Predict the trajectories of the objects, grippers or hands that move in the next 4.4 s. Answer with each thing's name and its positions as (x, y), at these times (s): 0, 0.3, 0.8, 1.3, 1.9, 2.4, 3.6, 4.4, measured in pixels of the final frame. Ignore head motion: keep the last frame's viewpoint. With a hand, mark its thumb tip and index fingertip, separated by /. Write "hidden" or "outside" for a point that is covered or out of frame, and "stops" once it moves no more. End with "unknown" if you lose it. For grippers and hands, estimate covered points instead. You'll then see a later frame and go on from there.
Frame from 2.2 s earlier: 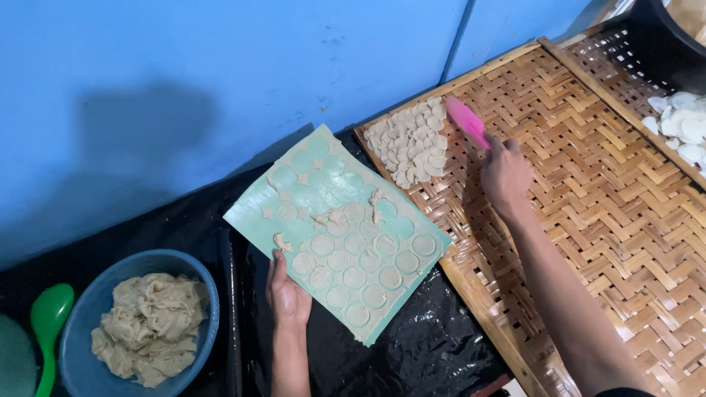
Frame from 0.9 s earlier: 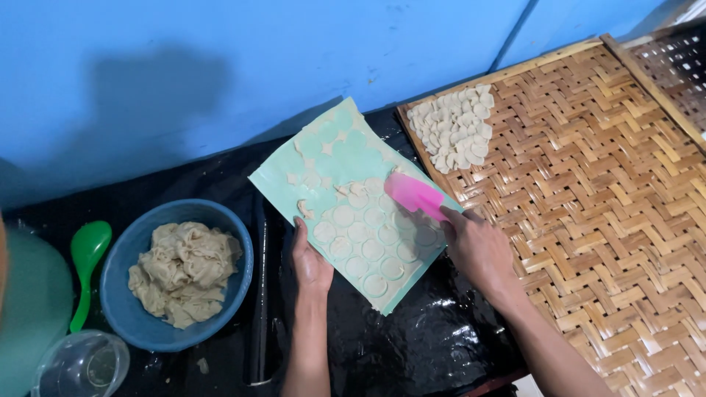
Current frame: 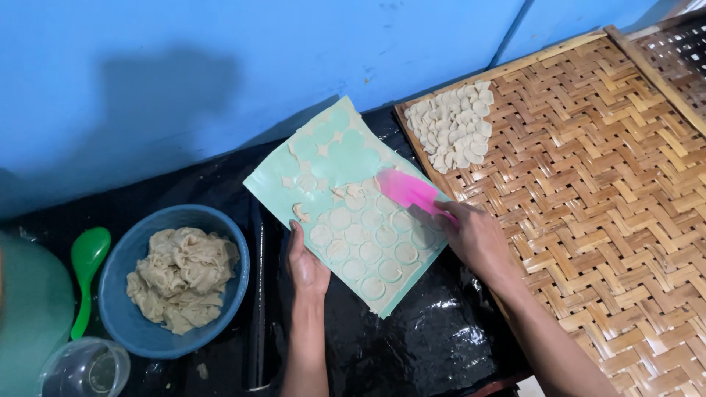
pink spatula: (416, 193) (413, 192) (426, 174) (523, 125) (538, 131) (415, 203) (390, 190) (419, 190)
round dough piece: (387, 181) (378, 181) (391, 154) (497, 100) hidden hidden hidden hidden
right hand: (439, 218)/(438, 203) (441, 215)/(440, 204) (455, 204)/(449, 195) (535, 158)/(539, 147) (550, 163)/(557, 149) (444, 235)/(441, 217) (428, 224)/(414, 200) (445, 226)/(442, 207)

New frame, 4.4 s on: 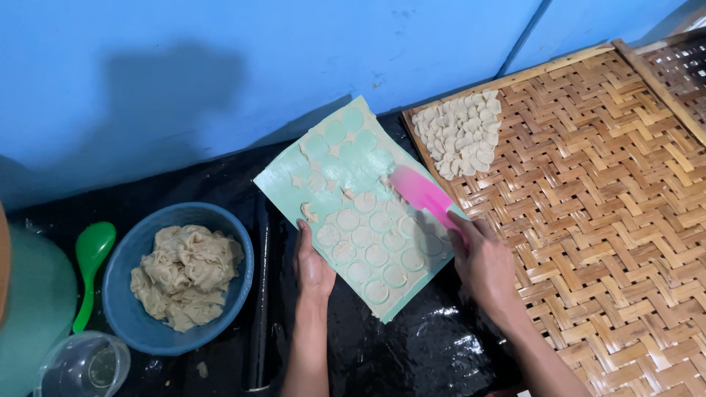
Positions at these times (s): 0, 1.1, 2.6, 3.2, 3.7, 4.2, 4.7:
pink spatula: (428, 196) (403, 213) (534, 133) (437, 197) (400, 226) (397, 231) (393, 225)
round dough piece: (365, 202) (368, 198) (510, 111) hidden hidden hidden hidden
right hand: (453, 233)/(451, 214) (430, 239)/(431, 225) (543, 165)/(548, 153) (469, 233)/(465, 212) (431, 262)/(426, 240) stops

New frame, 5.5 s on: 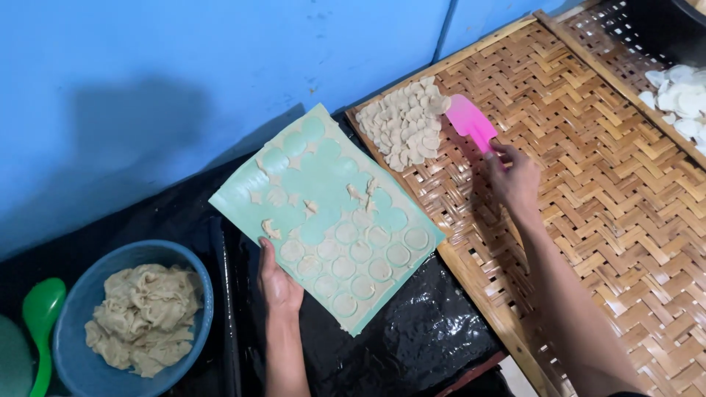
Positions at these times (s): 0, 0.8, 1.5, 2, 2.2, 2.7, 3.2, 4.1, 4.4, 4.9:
light green plastic sheet: (328, 217) (329, 217) (332, 218) (336, 222) (333, 217) (329, 218) (333, 218) (337, 236) (336, 199) (379, 199)
pink spatula: (473, 125) (470, 137) (420, 187) (388, 170) (372, 161) (381, 208) (416, 192) (408, 222) (470, 322) (512, 234)
strip of scrap dough: hidden hidden hidden (358, 164) (340, 153) (320, 172) (351, 172) (323, 206) (306, 184) (347, 195)
left hand: (261, 239)/(278, 221) (261, 241)/(278, 222) (261, 239)/(279, 222) (266, 239)/(281, 222) (264, 239)/(279, 223) (262, 241)/(278, 222) (264, 239)/(279, 221) (243, 248)/(263, 233) (262, 281)/(275, 248) (394, 322)/(383, 298)
right hand: (489, 153)/(494, 143) (488, 173)/(492, 157) (447, 210)/(451, 200) (411, 187)/(413, 179) (399, 182)/(397, 171) (425, 236)/(411, 217) (442, 214)/(444, 203) (421, 279)/(427, 263) (392, 316)/(388, 309) (421, 271)/(414, 271)

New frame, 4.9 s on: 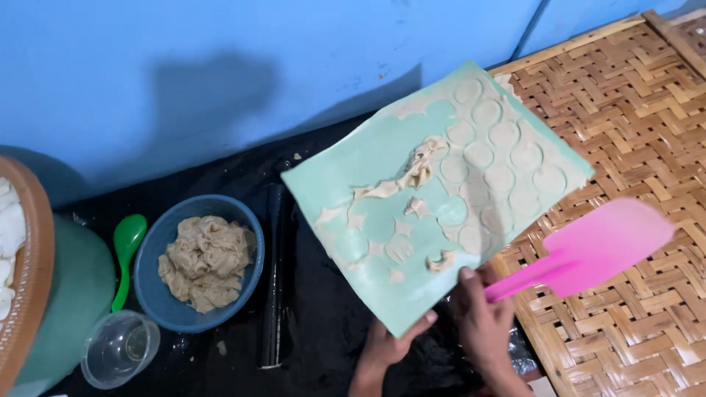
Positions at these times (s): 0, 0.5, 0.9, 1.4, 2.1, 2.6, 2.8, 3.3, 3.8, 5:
light green plastic sheet: (436, 190) (434, 242) (411, 218) (412, 220) (411, 220) (410, 221) stops
pink spatula: (585, 254) (518, 208) (534, 198) (521, 219) (499, 216) (538, 180) (568, 128) (558, 83) (582, 83) (474, 208)
round dough piece: hidden hidden (465, 202) (465, 202) (465, 196) (509, 150) (545, 99) (532, 63) hidden hidden
strip of scrap dough: (403, 180) (414, 248) (404, 232) stops
left hand: (428, 316)/(421, 290) (365, 236)/(373, 219) (368, 234)/(361, 215) (370, 236)/(359, 219) (370, 236)/(359, 218) (369, 236)/(358, 217) (369, 237)/(359, 218) stops
right hand: (467, 272)/(459, 270) (516, 266)/(525, 276) (548, 261)/(550, 265) (549, 269)/(554, 258) (535, 258)/(537, 254) (563, 229)/(554, 229) (582, 172)/(583, 173) (571, 116)/(572, 117) (588, 130)/(599, 113) (506, 248)/(509, 232)

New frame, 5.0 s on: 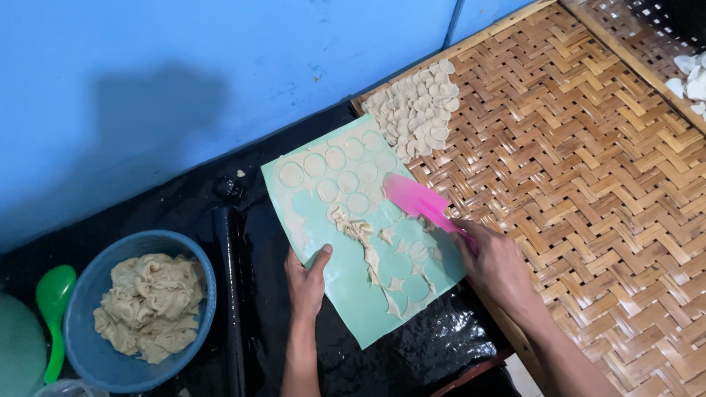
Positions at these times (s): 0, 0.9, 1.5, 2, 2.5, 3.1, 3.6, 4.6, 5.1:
pink spatula: (420, 202) (413, 203) (425, 202) (458, 217) (489, 121) (483, 92) (478, 102) (443, 195) (432, 194)
round dough piece: (388, 185) (378, 188) (392, 182) (420, 198) (458, 100) (454, 73) hidden hidden hidden
right hand: (454, 234)/(455, 219) (448, 236)/(444, 234) (465, 242)/(458, 234) (490, 255)/(495, 242) (508, 163)/(511, 153) (497, 122)/(503, 110) (495, 145)/(499, 126) (476, 231)/(474, 214) (468, 234)/(463, 216)

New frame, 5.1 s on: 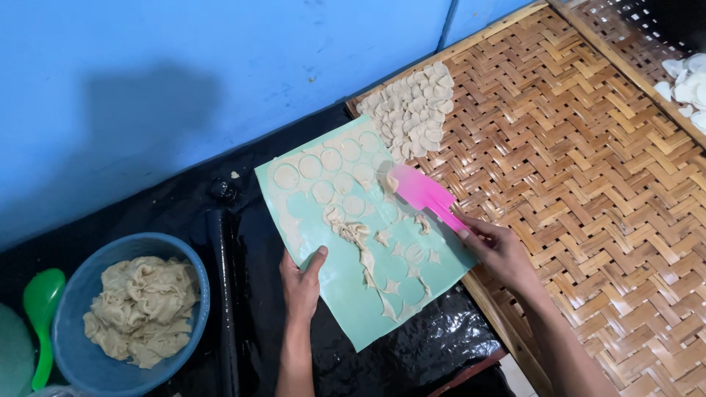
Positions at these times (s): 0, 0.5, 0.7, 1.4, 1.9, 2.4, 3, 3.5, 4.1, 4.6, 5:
pink spatula: (426, 195) (456, 156) (482, 114) (483, 103) (417, 194) (400, 210) (392, 211) (401, 204) (479, 112) (492, 116) (423, 188)
round dough piece: (390, 182) (426, 132) (452, 92) (452, 89) hidden hidden hidden hidden hidden hidden hidden
round dough piece: hidden hidden hidden (353, 205) (353, 205) (353, 205) (355, 200) (361, 187) (453, 90) hidden hidden
right hand: (461, 235)/(457, 217) (483, 203)/(477, 191) (496, 156)/(498, 145) (501, 140)/(504, 123) (453, 232)/(450, 214) (436, 247)/(433, 226) (429, 243)/(424, 227) (443, 240)/(432, 230) (494, 148)/(498, 139) (504, 155)/(509, 138) (457, 224)/(456, 206)

